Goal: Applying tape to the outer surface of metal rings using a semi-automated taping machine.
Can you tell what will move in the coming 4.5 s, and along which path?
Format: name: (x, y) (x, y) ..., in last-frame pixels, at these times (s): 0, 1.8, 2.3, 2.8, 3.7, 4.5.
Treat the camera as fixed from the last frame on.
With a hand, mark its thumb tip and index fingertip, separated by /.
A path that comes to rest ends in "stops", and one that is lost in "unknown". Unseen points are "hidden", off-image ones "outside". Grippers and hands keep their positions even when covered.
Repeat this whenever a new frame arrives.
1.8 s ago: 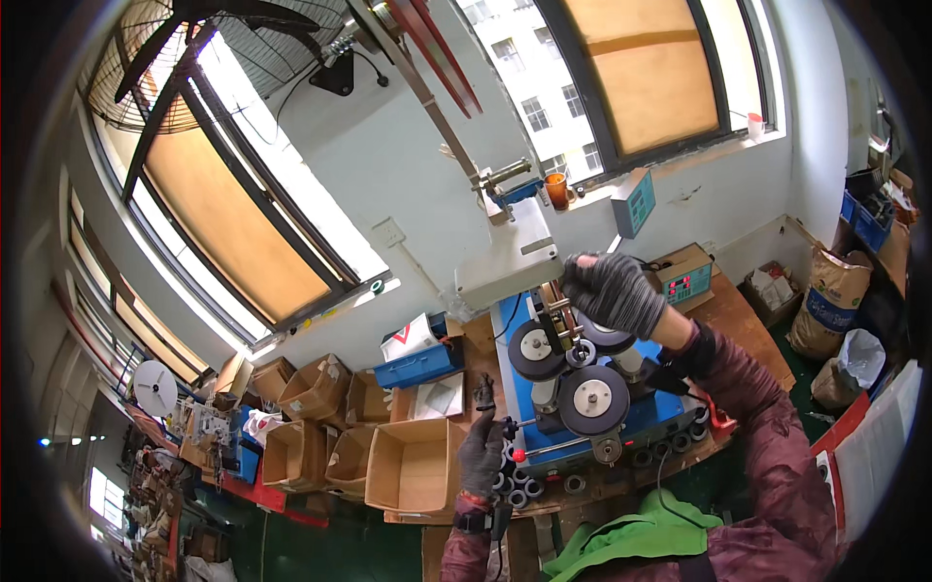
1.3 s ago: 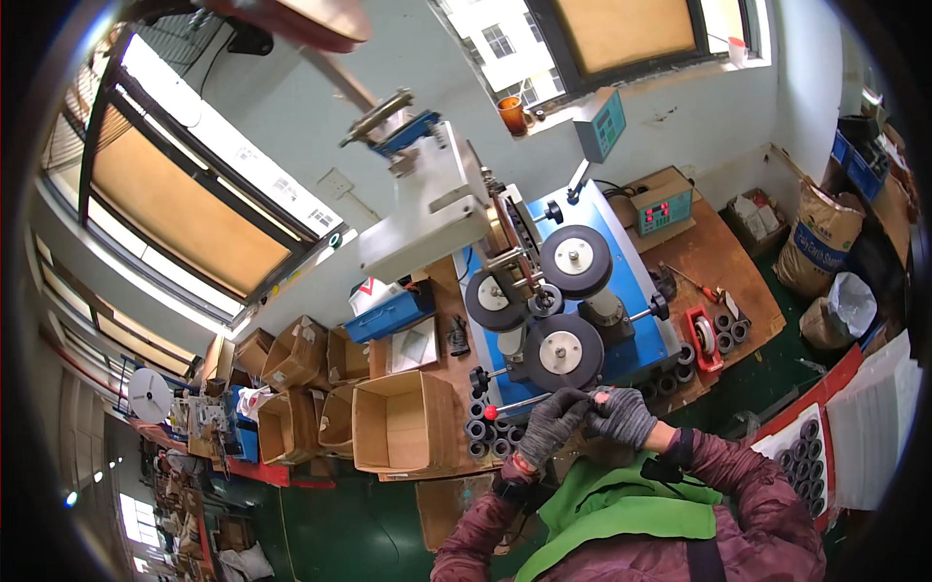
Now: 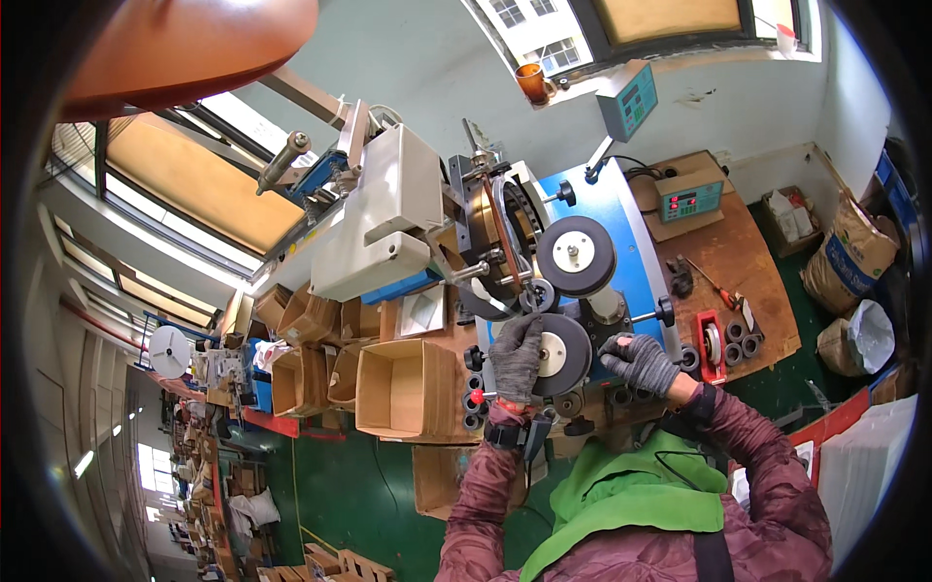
left hand: (537, 327)/(536, 319) (661, 395)/(661, 393) (612, 442)/(609, 428) (583, 474)/(585, 471) (522, 474)/(526, 472) (537, 476)/(539, 475)
right hand: (607, 361)/(608, 355) (547, 270)/(544, 258) (531, 277)/(532, 264) (547, 272)/(544, 260) (551, 274)/(550, 258) (547, 282)/(547, 264)

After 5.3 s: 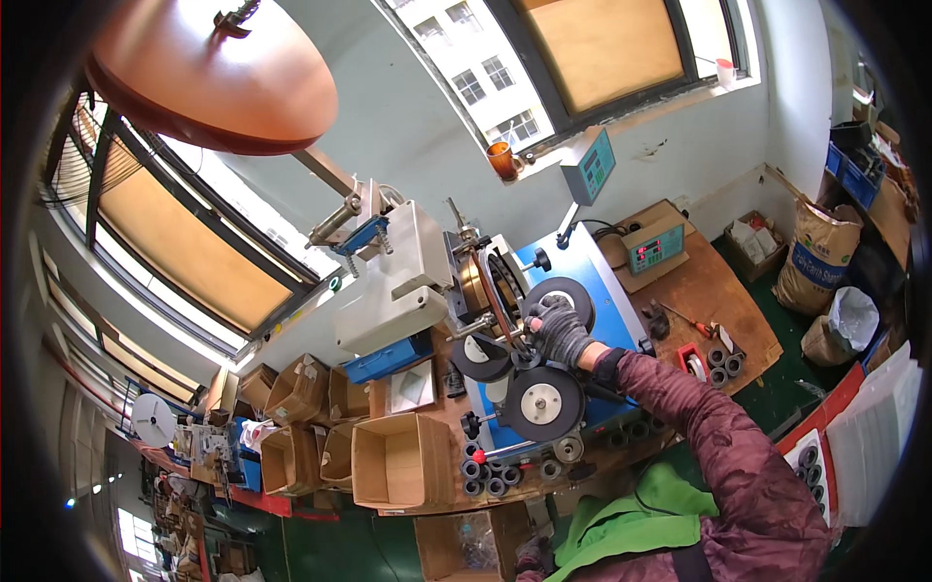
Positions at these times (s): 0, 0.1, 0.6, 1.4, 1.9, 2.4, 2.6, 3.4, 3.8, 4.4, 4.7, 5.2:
tape-wrapped metal ring: (550, 470) (550, 470) (550, 470) (550, 470) (550, 470) (550, 470) (550, 470) (476, 538) (403, 572) (386, 575) outside (389, 572)
small dark scissors: hidden hidden hidden (538, 530) (518, 527) (582, 499) (614, 485) (492, 530) (386, 572) (361, 555) (366, 557) (376, 555)
left hand: (546, 537)/(546, 540) (549, 538)/(547, 541) (549, 530)/(550, 536) (547, 534)/(550, 537) (527, 537)/(533, 532) (598, 512)/(604, 502) (569, 489)/(561, 479) (486, 537)/(480, 527) (412, 567)/(406, 559) (393, 573)/(392, 561) outside/(376, 559) (408, 577)/(404, 572)
right hand: (533, 339)/(532, 328) (536, 338)/(535, 327) (533, 338)/(532, 330) (539, 331)/(541, 325) (564, 324)/(558, 321) (603, 492)/(592, 487) (657, 483)/(640, 476) (509, 531)/(512, 534) outside (379, 558)/(381, 559) (384, 561)/(389, 563) (388, 559)/(392, 560)

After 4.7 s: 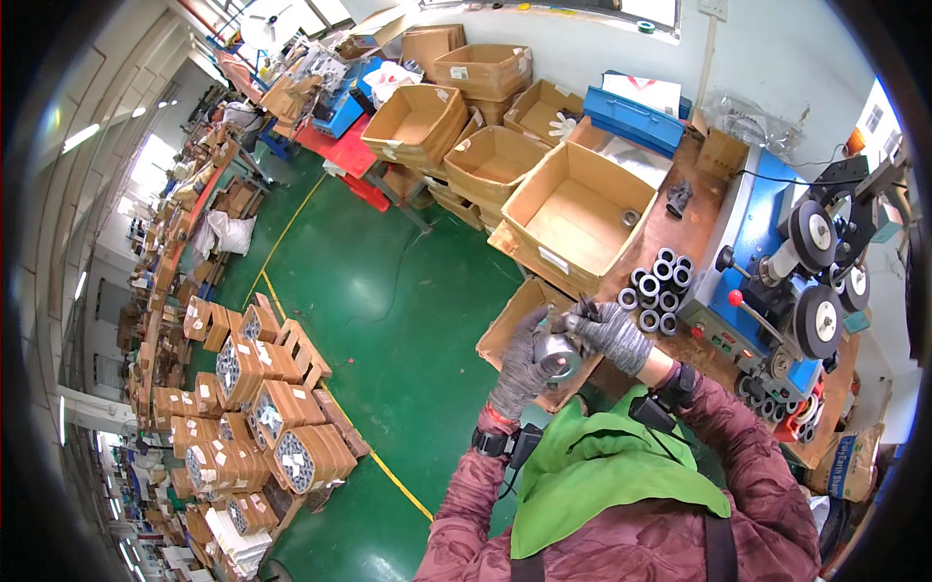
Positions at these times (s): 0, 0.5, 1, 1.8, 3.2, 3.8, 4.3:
tape-wrapped metal ring: (556, 356) (532, 336) (486, 365) (513, 361) (662, 403) (727, 422) (734, 421)
small dark scissors: (587, 310) (583, 313) (581, 304) hidden (711, 375) stops
left hand: (569, 363)/(544, 311) (541, 357)/(533, 344) (489, 364)/(489, 362) (514, 365)/(511, 362) (654, 401)/(649, 393) (717, 424)/(711, 412) (724, 425)/(718, 415)
right hand: (568, 324)/(563, 330) (561, 321)/(554, 324) (578, 306)/(577, 309) (553, 366)/(550, 382) (754, 434)/(759, 429) (785, 424)/(787, 427) (767, 445)/(767, 442)

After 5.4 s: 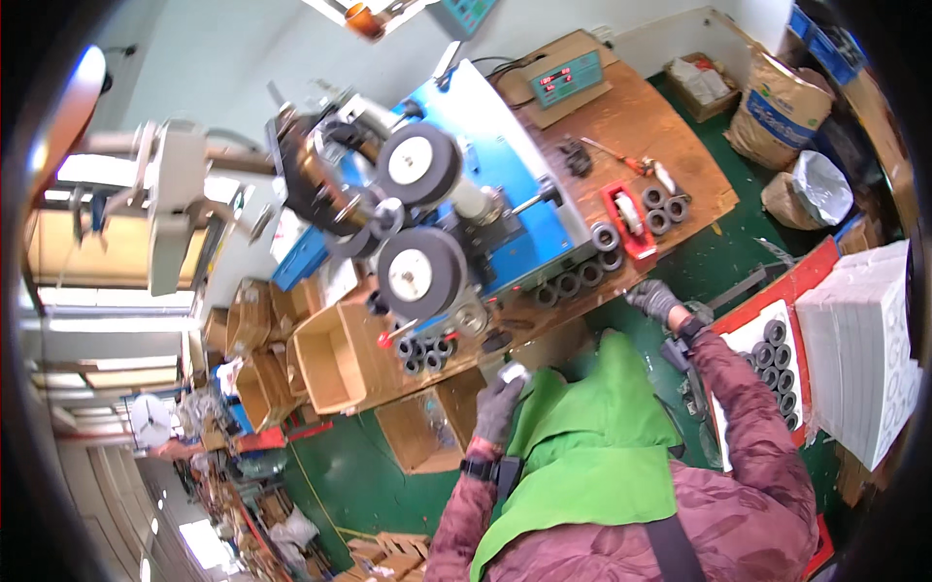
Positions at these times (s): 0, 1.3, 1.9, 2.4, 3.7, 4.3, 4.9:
tape-wrapped metal ring: (514, 375) (533, 368) (552, 343) (555, 319) (529, 376) (530, 378) (538, 373)
left hand: (522, 391)/(520, 378) (519, 401)/(516, 361) (522, 367)/(516, 359) (533, 370)/(517, 336) (538, 387)/(528, 372) (539, 388)/(529, 373) (546, 386)/(534, 373)
right hand: (626, 304)/(631, 304) (525, 378)/(516, 351) (541, 346)/(541, 328) (555, 322)/(549, 313) (646, 259)/(662, 255) (637, 280)/(642, 279) (649, 266)/(657, 261)

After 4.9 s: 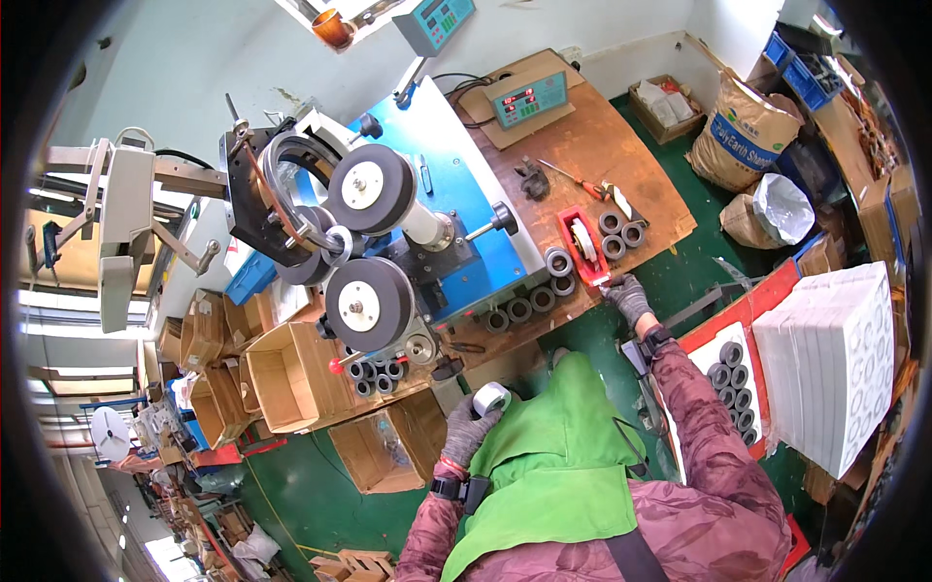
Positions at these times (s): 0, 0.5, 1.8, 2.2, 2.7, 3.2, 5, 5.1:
tape-wrapped metal ring: (491, 399) (498, 403) (497, 398) (445, 403) (286, 365) (322, 334) hidden hidden
left hand: (500, 412)/(487, 398) (505, 418)/(492, 405) (508, 416)/(495, 387) (459, 418)/(456, 397) (294, 371)/(299, 363) (327, 345)/(325, 341) (437, 435)/(441, 436) (451, 453)/(447, 443)
right hand: (604, 289)/(613, 284) (601, 281)/(613, 281) (522, 387)/(519, 360) (455, 411)/(438, 387) (520, 403)/(517, 389) (612, 448)/(619, 440) (668, 453)/(673, 452) (668, 458)/(673, 457)

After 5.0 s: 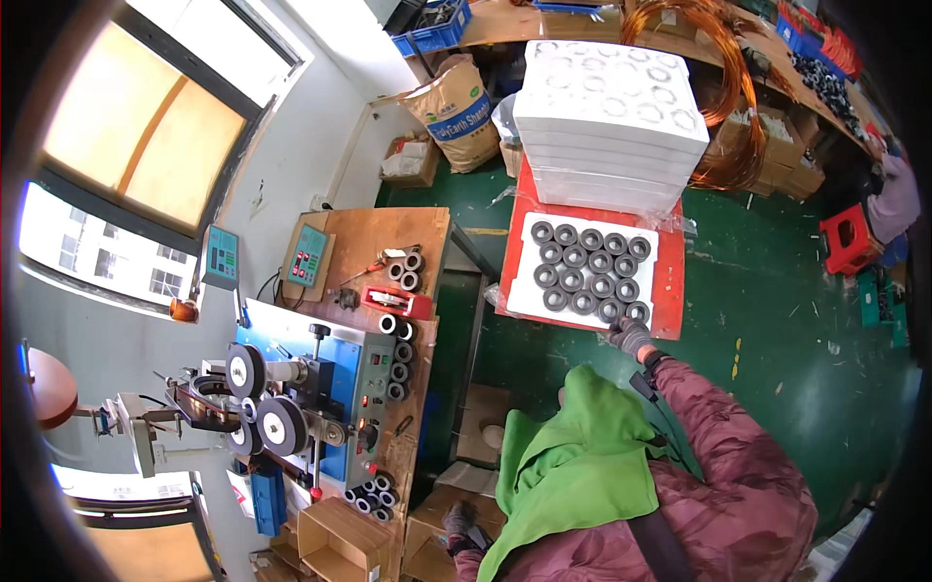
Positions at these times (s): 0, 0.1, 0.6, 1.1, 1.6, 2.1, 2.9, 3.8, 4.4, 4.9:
left hand: (462, 501)/(468, 500) (480, 503)/(474, 499) (475, 499)/(470, 494) (460, 483)/(456, 477) (461, 510)/(456, 505) (446, 509)/(448, 507) (491, 518)/(485, 514) (487, 516)/(486, 515) (486, 524)/(476, 520) (493, 513)/(492, 509)
right hand: (618, 335)/(623, 330) (620, 337)/(626, 333) (602, 358)/(603, 351) (543, 350)/(540, 328) (553, 328)/(557, 308) (565, 330)/(558, 316) (564, 337)/(550, 326) (560, 334)/(546, 323) (546, 340)/(537, 324) (557, 338)/(545, 325)

